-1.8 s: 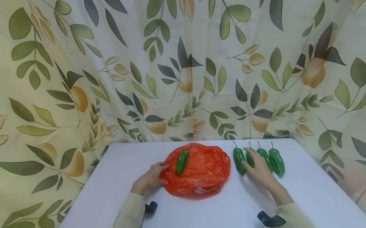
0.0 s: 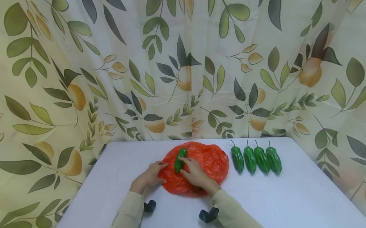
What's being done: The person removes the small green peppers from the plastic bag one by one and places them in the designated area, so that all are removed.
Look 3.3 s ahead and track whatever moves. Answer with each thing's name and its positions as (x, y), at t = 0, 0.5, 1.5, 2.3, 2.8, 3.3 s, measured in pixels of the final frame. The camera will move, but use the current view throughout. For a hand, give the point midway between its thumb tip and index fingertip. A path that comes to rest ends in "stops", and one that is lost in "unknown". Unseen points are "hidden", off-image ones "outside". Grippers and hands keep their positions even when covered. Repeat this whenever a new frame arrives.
small green pepper: (180, 160) (180, 159) (184, 159) (220, 155) (248, 151) (278, 148)
right hand: (186, 164) (183, 161) (188, 166) (225, 161) (253, 154) (285, 151)

